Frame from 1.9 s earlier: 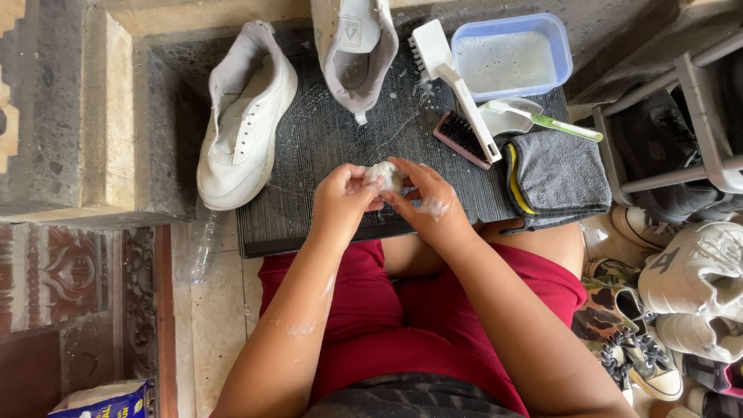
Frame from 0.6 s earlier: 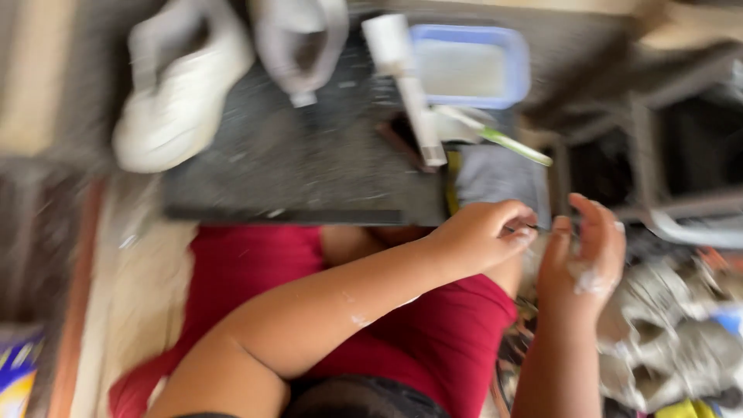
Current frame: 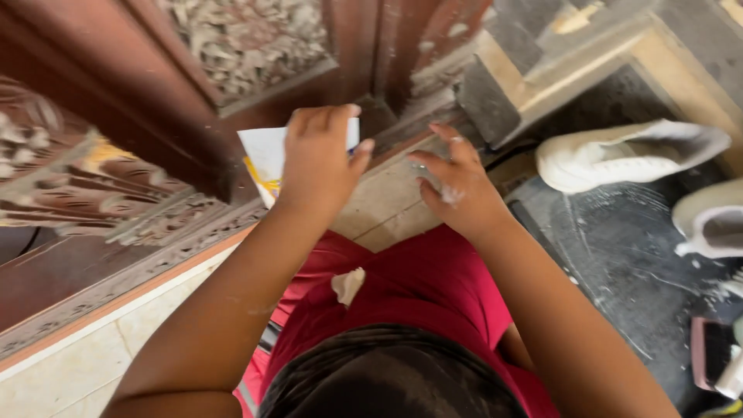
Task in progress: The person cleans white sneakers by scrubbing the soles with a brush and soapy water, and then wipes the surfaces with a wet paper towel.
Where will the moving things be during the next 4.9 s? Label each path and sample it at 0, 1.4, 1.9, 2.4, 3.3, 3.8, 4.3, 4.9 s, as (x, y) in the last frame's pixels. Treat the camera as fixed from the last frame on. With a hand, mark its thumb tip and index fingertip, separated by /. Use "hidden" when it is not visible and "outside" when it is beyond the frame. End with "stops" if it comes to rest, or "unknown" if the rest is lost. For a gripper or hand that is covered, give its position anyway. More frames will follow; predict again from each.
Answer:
colorful pack of paper towels: (279, 165) (326, 211) (336, 231) (329, 221) (276, 151) stops
white paper towel: hidden hidden hidden (344, 257) (330, 157) (344, 114) (458, 146) (676, 243)
left hand: (365, 147)/(354, 111) (309, 243)/(315, 240) (360, 250)/(362, 243) (347, 221)/(343, 218) (346, 191)/(343, 181) (307, 120)/(315, 103) (471, 166)/(468, 143) (639, 251)/(668, 216)
right hand: (423, 176)/(413, 156) (331, 253)/(308, 192) (378, 245)/(378, 225) (396, 216)/(394, 203) (367, 194)/(362, 179) (380, 183)/(373, 168) (458, 166)/(444, 165) (685, 263)/(699, 254)

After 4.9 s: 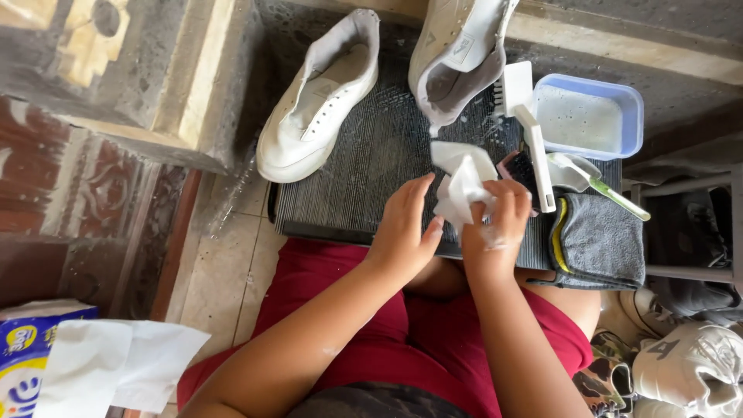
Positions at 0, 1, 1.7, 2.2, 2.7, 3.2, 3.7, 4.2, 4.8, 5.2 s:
white sneaker: (461, 52) (461, 52) (461, 52) (461, 52) (461, 52) (461, 52) (461, 52) (453, 54) (422, 123) (422, 121)
white paper towel: (462, 186) (486, 116) (352, 149) (337, 179) (402, 181) (427, 200) (448, 208) (435, 204) (361, 160) (377, 184)
left hand: (437, 217)/(435, 176) (432, 137)/(392, 114) (438, 118)/(416, 78) (434, 135)/(420, 115) (459, 229)/(449, 188) (443, 237)/(441, 204) (464, 249)/(469, 238) (414, 210)/(438, 196) (382, 189)/(345, 160) (382, 183)/(381, 172)
right hand: (479, 198)/(481, 187) (448, 149)/(460, 115) (352, 188)/(347, 145) (353, 199)/(346, 177) (426, 254)/(422, 226) (461, 224)/(457, 215) (441, 137)/(452, 99) (453, 151)/(447, 137) (433, 182)/(440, 171) (432, 178)/(443, 168)

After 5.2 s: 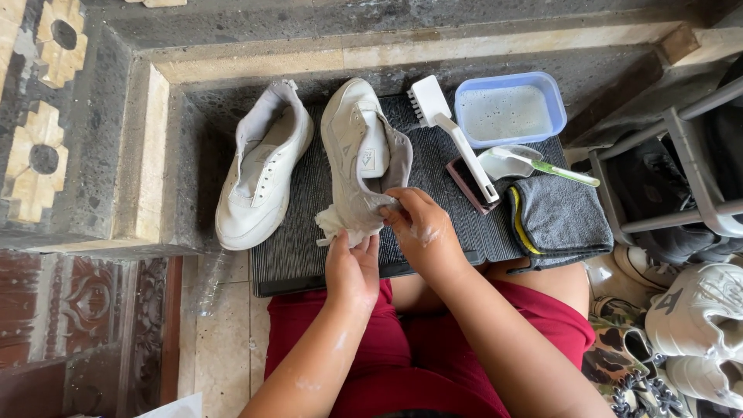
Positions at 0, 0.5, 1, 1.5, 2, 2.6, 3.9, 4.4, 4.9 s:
white sneaker: (363, 157) (378, 146) (426, 111) (427, 101) (427, 107) (431, 106) (436, 113) (428, 112) (418, 115)
white paper towel: (339, 225) (383, 215) (372, 169) (354, 145) (357, 145) (360, 144) hidden (364, 158) (376, 201)
left hand: (341, 224)/(341, 213) (384, 225)/(368, 203) (363, 171)/(346, 140) (386, 158)/(373, 123) (401, 184)/(406, 160) (358, 145)/(361, 119) (431, 165)/(433, 154) (363, 159)/(368, 137) (388, 193)/(394, 185)
right hand: (381, 208)/(388, 196) (406, 157)/(408, 142) (485, 135)/(475, 120) (492, 130)/(479, 119) (481, 144)/(476, 135) (489, 141)/(483, 134) (502, 146)/(493, 138) (483, 144)/(474, 143) (475, 145)/(469, 143)

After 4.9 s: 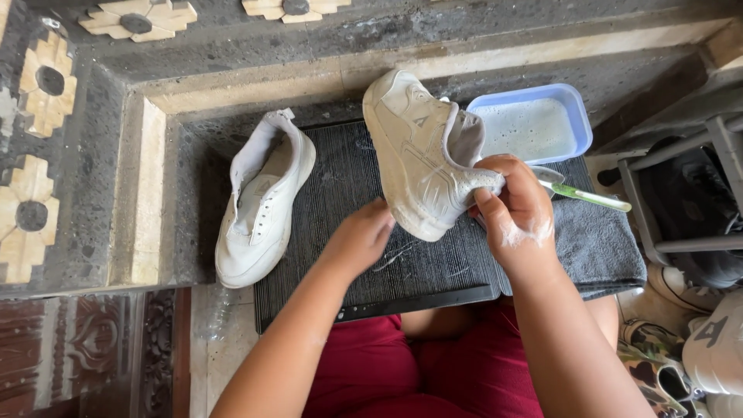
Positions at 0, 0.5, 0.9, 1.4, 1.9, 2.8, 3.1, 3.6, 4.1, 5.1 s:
white sneaker: (420, 153) (395, 155) (374, 108) stops
white paper towel: (380, 235) (393, 277) (375, 259) (373, 255) (373, 247) (379, 267) (376, 274) (386, 264) (397, 250) (381, 295)
left hand: (393, 224)/(400, 214) (401, 249)/(420, 257) (385, 234)/(387, 250) (376, 223)/(382, 243) (364, 208)/(364, 232) (357, 220)/(376, 256) (359, 213)/(376, 251) (358, 220)/(388, 228) (368, 229)/(405, 217) (309, 251)/(376, 218)
right hand: (484, 187)/(477, 182) (438, 206)/(436, 194) (387, 210)/(383, 209) (389, 225)/(395, 195) (410, 249)/(412, 223) (383, 300)/(391, 265) (384, 308)/(396, 261) (392, 284)/(396, 264) (407, 261)/(403, 257) (392, 289)/(375, 292)

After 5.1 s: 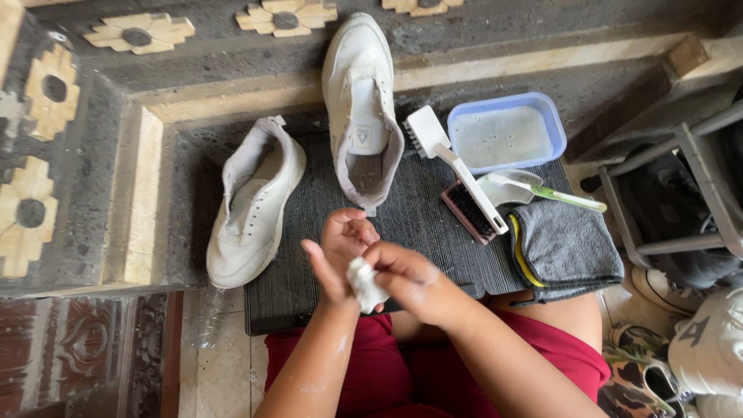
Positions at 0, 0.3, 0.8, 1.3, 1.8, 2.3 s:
white paper towel: (366, 284) (356, 266) (388, 260) (409, 282) hidden hidden
left hand: (297, 243)/(362, 214) (312, 236)/(371, 212) (341, 227)/(390, 214) (402, 259)/(408, 222) (483, 320)/(517, 301) (517, 284)/(519, 234)
right hand: (376, 279)/(359, 282) (367, 276)/(363, 267) (393, 265)/(397, 251) (415, 293)/(434, 220) (450, 277)/(448, 247) (520, 274)/(517, 264)

